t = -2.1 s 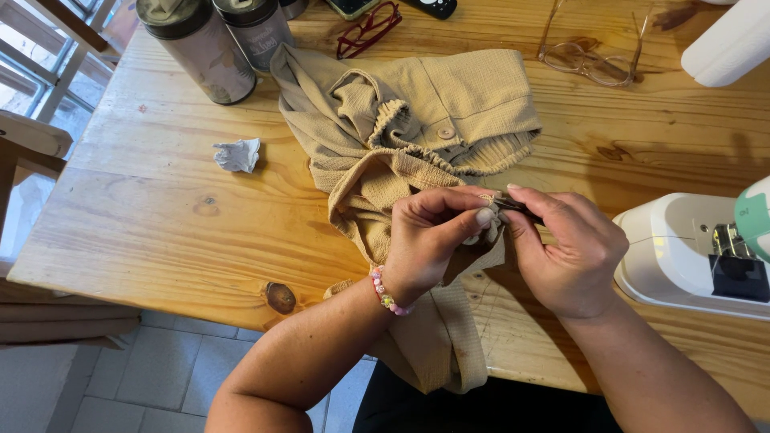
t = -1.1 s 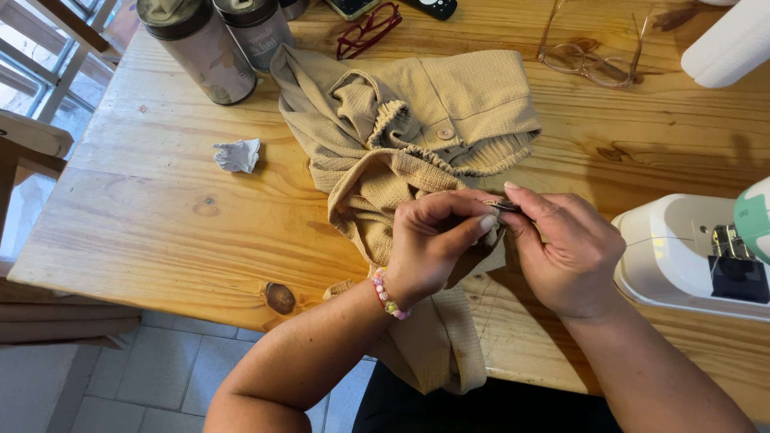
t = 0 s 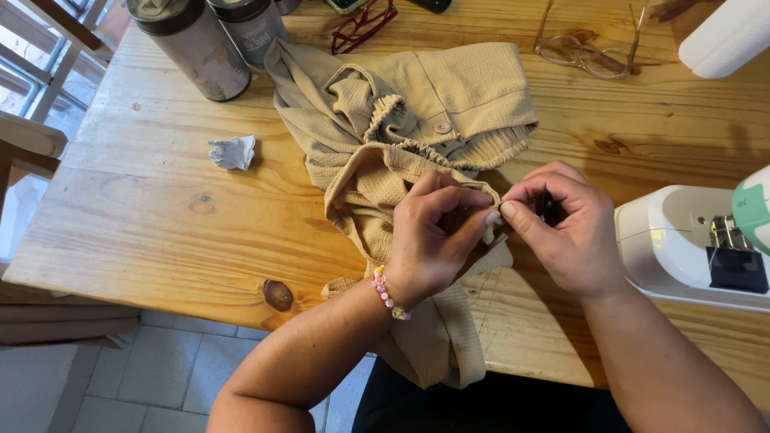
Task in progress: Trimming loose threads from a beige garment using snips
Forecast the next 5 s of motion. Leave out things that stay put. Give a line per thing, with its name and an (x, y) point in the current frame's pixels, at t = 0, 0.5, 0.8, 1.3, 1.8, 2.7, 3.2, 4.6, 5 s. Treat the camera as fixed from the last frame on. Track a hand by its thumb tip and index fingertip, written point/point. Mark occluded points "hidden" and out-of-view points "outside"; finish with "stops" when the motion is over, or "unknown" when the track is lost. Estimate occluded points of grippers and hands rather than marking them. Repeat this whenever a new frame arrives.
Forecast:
dark metal thread snips: (547, 207) (538, 206) (534, 195) (510, 202) (503, 201) (504, 202) (502, 202) (535, 213) (534, 218)
left hand: (493, 212)/(489, 199) (492, 215)/(490, 211) (504, 223)/(500, 219) (481, 202)/(477, 203) (483, 203)/(478, 203) (484, 205)/(480, 203) (486, 209)/(482, 208) (484, 212)/(481, 203) (485, 211)/(480, 196)
right hand: (504, 202)/(506, 204) (504, 205)/(508, 209) (493, 207)/(499, 184) (497, 210)/(508, 169) (497, 202)/(499, 166) (497, 203)/(499, 170) (499, 205)/(496, 168) (500, 200)/(504, 197) (500, 200)/(505, 199)

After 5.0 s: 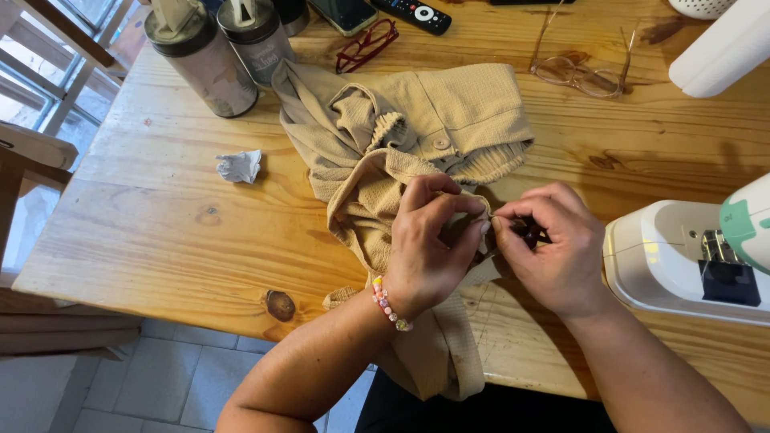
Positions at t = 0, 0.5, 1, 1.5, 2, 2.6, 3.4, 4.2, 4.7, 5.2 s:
dark metal thread snips: (529, 231) (536, 222) (532, 200) (500, 212) (499, 212) (500, 214) (493, 212) (547, 214) (539, 221) (529, 205)
right hand: (497, 214)/(502, 213) (501, 212)/(506, 213) (526, 200)/(540, 150) (491, 215)/(489, 189) (493, 213)/(493, 190) (494, 213)/(490, 190) (495, 214)/(487, 187) (510, 200)/(513, 198) (502, 208)/(504, 210) (513, 200)/(523, 157)

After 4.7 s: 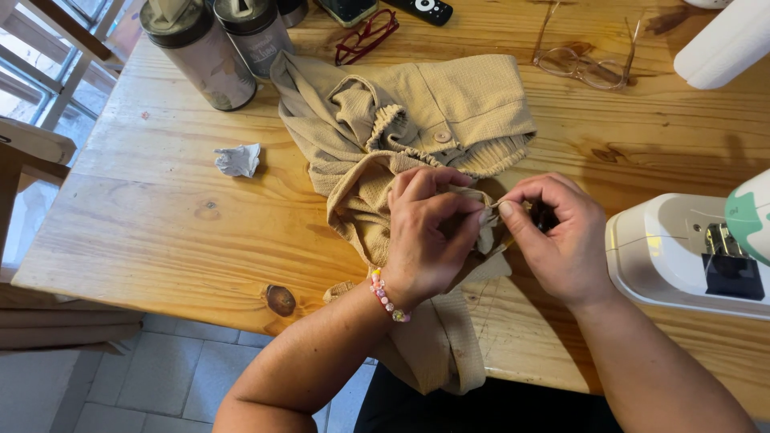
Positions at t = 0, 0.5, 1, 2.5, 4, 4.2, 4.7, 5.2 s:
dark metal thread snips: (541, 214) (531, 198) (507, 206) (502, 205) (538, 220) (536, 221) (533, 219) (533, 205)
left hand: (485, 216)/(478, 213) (488, 214)/(485, 215) (483, 210)/(482, 208) (482, 211)/(483, 213) (492, 217)/(484, 210) (481, 215)/(481, 207) (479, 215)/(480, 209) (498, 220)/(500, 218)
right hand: (503, 201)/(505, 203) (514, 193)/(526, 149) (497, 207)/(500, 171) (496, 206)/(496, 176) (497, 208)/(498, 205) (496, 208)/(498, 205) (500, 206)/(498, 201) (495, 204)/(514, 183)

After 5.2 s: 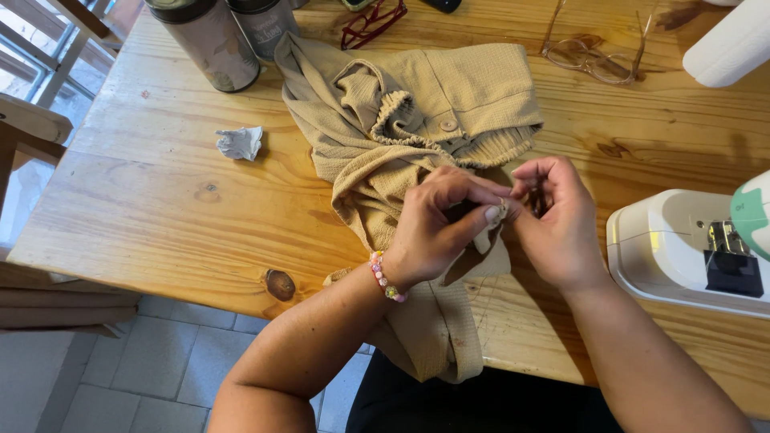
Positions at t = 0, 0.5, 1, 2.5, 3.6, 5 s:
dark metal thread snips: (538, 196) (512, 198) (510, 200) (505, 203) (546, 209) (536, 201)
left hand: (504, 209)/(505, 207) (484, 198)/(483, 196) (485, 200)/(484, 199) (486, 206)/(488, 203) (484, 198)/(481, 198) (498, 209)/(498, 204)
right hand: (499, 194)/(519, 174) (500, 199)/(507, 164) (501, 201)/(505, 169) (497, 201)/(502, 167) (508, 191)/(509, 191) (493, 196)/(497, 180)

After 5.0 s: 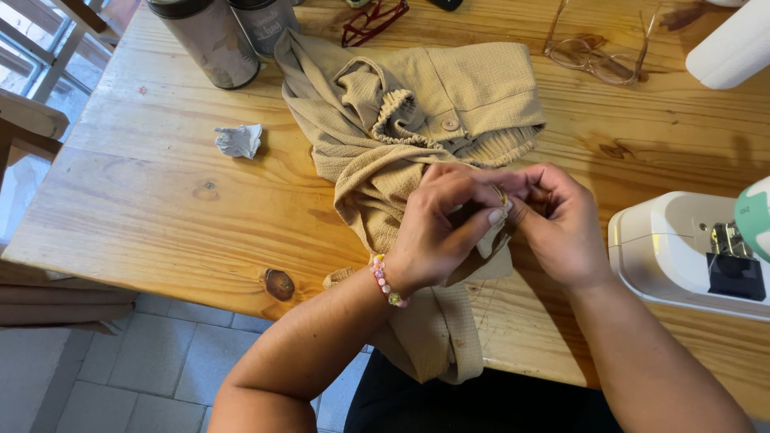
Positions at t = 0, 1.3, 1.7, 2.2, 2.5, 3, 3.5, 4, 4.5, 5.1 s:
dark metal thread snips: (540, 202) (524, 205) (524, 205) (524, 206) (523, 207) (520, 212) (548, 209) (548, 209) (546, 214) (537, 204)
left hand: (503, 211)/(503, 205) (489, 200)/(489, 199) (490, 199)/(489, 199) (491, 202)/(490, 202) (489, 204)/(491, 205) (495, 211)/(494, 207) (491, 205)/(490, 200) (494, 208)/(488, 203) (486, 204)/(484, 200) (506, 211)/(500, 210)
right hand: (497, 196)/(501, 180) (506, 198)/(521, 190) (504, 200)/(521, 192) (503, 198)/(519, 190) (504, 201)/(520, 193) (500, 211)/(509, 195) (496, 206)/(505, 197) (504, 205)/(517, 209) (505, 195)/(507, 197) (498, 194)/(514, 177)

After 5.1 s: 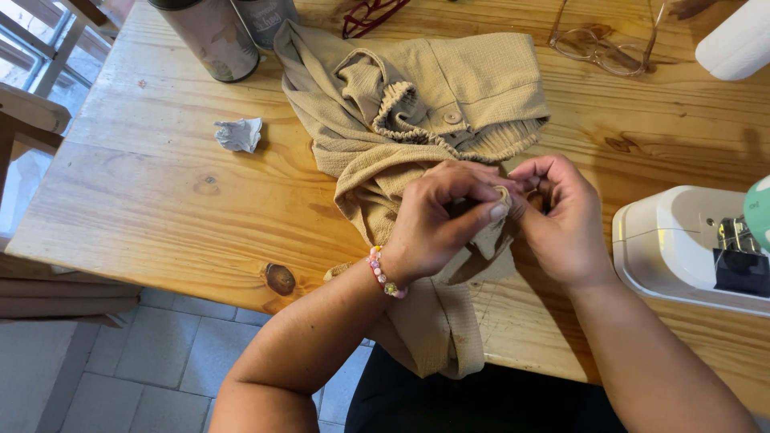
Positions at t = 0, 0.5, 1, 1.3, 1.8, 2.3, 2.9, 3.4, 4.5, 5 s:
dark metal thread snips: (539, 200) (523, 191) (518, 192) (517, 192) (517, 193) (522, 198) (523, 198) (516, 195) (545, 202) (539, 188)
left hand: (507, 207)/(501, 206) (485, 190)/(480, 186) (484, 192)/(481, 187) (485, 193)/(483, 189) (487, 197)/(484, 194) (493, 199)/(490, 195) (493, 200)/(491, 191) (496, 203)/(492, 196) (498, 201)/(495, 190) (496, 205)/(491, 204)
right hand: (500, 189)/(516, 172) (513, 195)/(534, 135) (503, 192)/(504, 162) (504, 195)/(507, 164) (503, 194)/(504, 164) (505, 193)/(506, 166) (507, 192)/(509, 169) (508, 195)/(506, 169) (507, 193)/(512, 196) (509, 189)/(524, 162)

